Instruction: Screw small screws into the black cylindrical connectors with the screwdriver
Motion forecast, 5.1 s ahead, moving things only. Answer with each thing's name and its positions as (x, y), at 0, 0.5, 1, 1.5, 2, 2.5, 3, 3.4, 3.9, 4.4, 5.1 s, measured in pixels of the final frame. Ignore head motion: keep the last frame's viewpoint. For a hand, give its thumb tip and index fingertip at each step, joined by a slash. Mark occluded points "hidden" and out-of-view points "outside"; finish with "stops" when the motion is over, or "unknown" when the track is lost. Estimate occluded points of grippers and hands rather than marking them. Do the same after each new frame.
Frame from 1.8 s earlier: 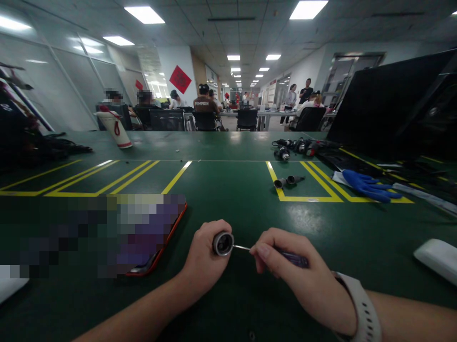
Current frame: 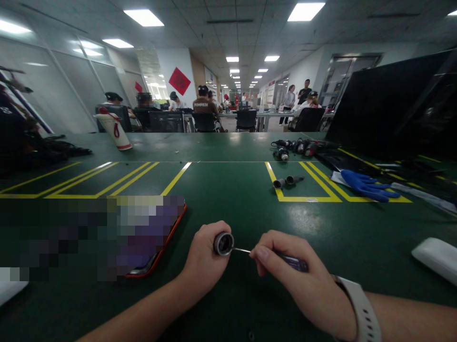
right hand: (256, 248)/(259, 274) (256, 242)/(254, 262) (257, 240)/(256, 257) (255, 244)/(256, 265) (257, 244)/(258, 265) (253, 239)/(255, 257) (254, 243)/(259, 267) (254, 241)/(254, 259) (259, 246)/(261, 271) (253, 261)/(252, 278) (252, 252)/(252, 269)

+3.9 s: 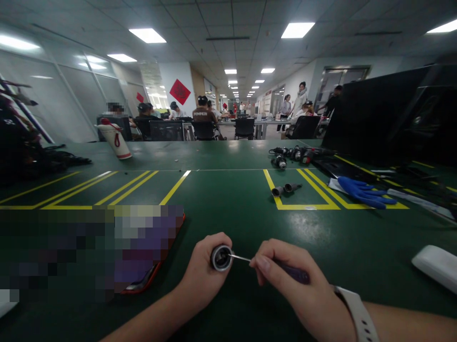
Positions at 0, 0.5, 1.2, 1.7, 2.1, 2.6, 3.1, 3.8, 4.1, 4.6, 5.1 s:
purple-handled screwdriver: (267, 265) (263, 272) (263, 265) (264, 269) (270, 278) (272, 259) (273, 259) (282, 247) (243, 267) (262, 248) (321, 189)
black cylindrical connector: (222, 257) (219, 256) (220, 256) (221, 257) (229, 263) (227, 262) (228, 264) (223, 261) (231, 279) (249, 246) (317, 187)
left hand: (232, 255)/(229, 261) (233, 254)/(227, 261) (230, 254)/(226, 261) (230, 255)/(226, 261) (232, 262)/(235, 263) (230, 261)/(231, 265) (231, 264)/(234, 266) (239, 258)/(232, 264) (240, 278)/(240, 278) (237, 256)/(236, 223) (234, 243)/(230, 222)
right hand: (258, 258)/(261, 284) (252, 273)/(251, 292) (251, 264)/(252, 282) (252, 267)/(256, 288) (255, 271)/(267, 301) (255, 241)/(259, 269) (258, 244)/(265, 276) (276, 231)/(276, 259) (242, 307)/(234, 304) (259, 264)/(253, 269) (316, 188)/(314, 186)

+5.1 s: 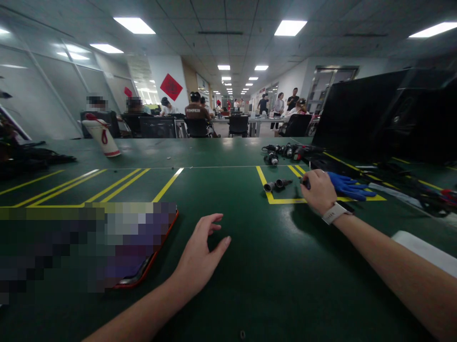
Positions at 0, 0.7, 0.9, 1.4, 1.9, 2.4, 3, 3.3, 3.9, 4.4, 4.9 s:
purple-handled screwdriver: (308, 184) (299, 186) (287, 181) (296, 187) (245, 248) (266, 251) (264, 268) (258, 253) (263, 265) (259, 251) (258, 250)
black cylindrical connector: (281, 184) (281, 184) (281, 186) (279, 187) (227, 261) (219, 249) stops
left hand: (226, 236)/(222, 217) (229, 242)/(228, 223) (229, 241)/(229, 224) (229, 241)/(231, 224) (228, 258)/(239, 233) (234, 251)/(227, 252) (232, 250)/(223, 259) stops
right hand: (304, 183)/(302, 182) (291, 180)/(290, 177) (280, 185)/(279, 179) (283, 193)/(284, 189) (239, 269)/(238, 272) (270, 259)/(246, 254) (256, 258)/(259, 281) (254, 240)/(255, 258) (254, 256)/(258, 276) (254, 238)/(254, 255) (254, 236)/(254, 253)

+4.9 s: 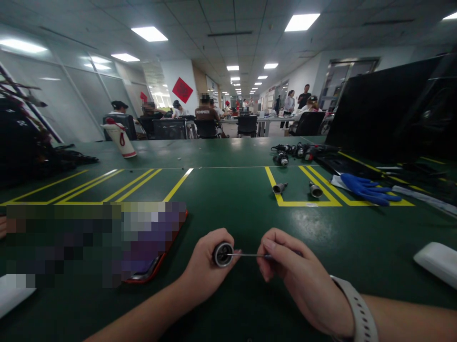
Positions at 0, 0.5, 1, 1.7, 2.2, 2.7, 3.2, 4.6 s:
purple-handled screwdriver: (266, 256) (271, 276) (271, 255) (269, 256) (273, 269) (264, 291) (265, 288) (271, 284)
black cylindrical connector: (224, 255) (229, 260) (228, 257) (224, 255) (225, 255) (223, 253) (223, 253) (230, 262)
left hand: (238, 251)/(228, 259) (239, 261)/(233, 264) (239, 258)/(234, 262) (237, 256)/(230, 261) (237, 254)/(230, 259) (236, 250)/(228, 258) (236, 252)/(228, 258) (238, 263)/(235, 266)
right hand: (261, 240)/(262, 258) (262, 273)/(264, 292) (261, 236)/(267, 261) (262, 236)/(265, 260) (265, 258)/(272, 286) (258, 296)/(256, 314) (262, 290)/(258, 312) (264, 277)/(267, 299)

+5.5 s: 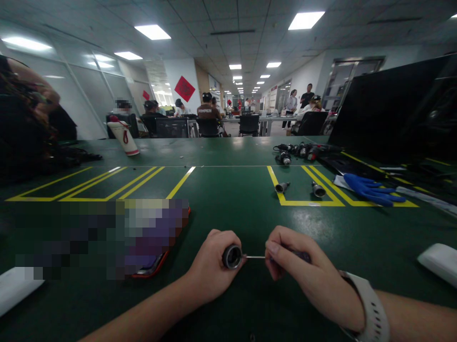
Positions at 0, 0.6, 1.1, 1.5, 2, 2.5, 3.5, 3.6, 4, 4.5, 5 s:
purple-handled screwdriver: (278, 257) (273, 254) (278, 262) (274, 261) (267, 255) (260, 255) (306, 191) (303, 191) (302, 185) (305, 187) (310, 188)
black cylindrical connector: (232, 256) (229, 253) (226, 253) (231, 260) (223, 245) (240, 260) (299, 190) (305, 189) (303, 193) stops
left hand: (242, 257)/(237, 262) (238, 250)/(232, 257) (243, 257)/(232, 262) (241, 257)/(236, 263) (240, 246)/(229, 252) (250, 269)/(249, 246) (249, 275)/(264, 260) (270, 331)/(287, 303) outside outside outside/(323, 341)
right hand: (264, 242)/(273, 269) (264, 237)/(267, 259) (271, 247)/(276, 276) (264, 248)/(270, 274) (262, 251)/(262, 268) (250, 294)/(247, 275) (296, 192)/(294, 187) (302, 190)/(298, 186) (304, 194)/(296, 192) (306, 198)/(299, 196) (303, 192)/(292, 185)

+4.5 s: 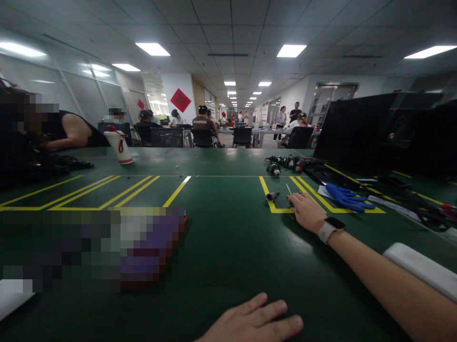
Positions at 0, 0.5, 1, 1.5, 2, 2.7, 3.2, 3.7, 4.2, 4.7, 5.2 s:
purple-handled screwdriver: (292, 196) (297, 197) (277, 199) (265, 224) (256, 241) (272, 301) (271, 310) (283, 236) (275, 280) (268, 305) (266, 305)
black cylindrical connector: (291, 201) (288, 202) (284, 203) (277, 204) stops
black cylindrical connector: (271, 197) (271, 197) (267, 198) (250, 242) (245, 259) (236, 248) (236, 250) (236, 244) (237, 249) (236, 255) (236, 257)
small dark screw: hidden hidden hidden hidden outside outside outside (245, 254) hidden hidden hidden
left hand: outside/(306, 335) outside/(306, 329) outside/(305, 334) (256, 286)/(263, 297) (246, 262)/(244, 235) (241, 254)/(241, 233) (242, 255)/(241, 235) (239, 252)/(237, 231) (242, 255)/(240, 237) (242, 258)/(241, 244) (242, 259)/(242, 244)
right hand: (293, 206)/(288, 204) (290, 200)/(281, 194) (263, 204)/(261, 197) (251, 247)/(258, 239) (253, 270)/(245, 266) (255, 298)/(268, 319) (255, 313)/(268, 331) (283, 221)/(279, 238) (268, 286)/(259, 293) (253, 311)/(260, 315) (253, 310)/(260, 318)

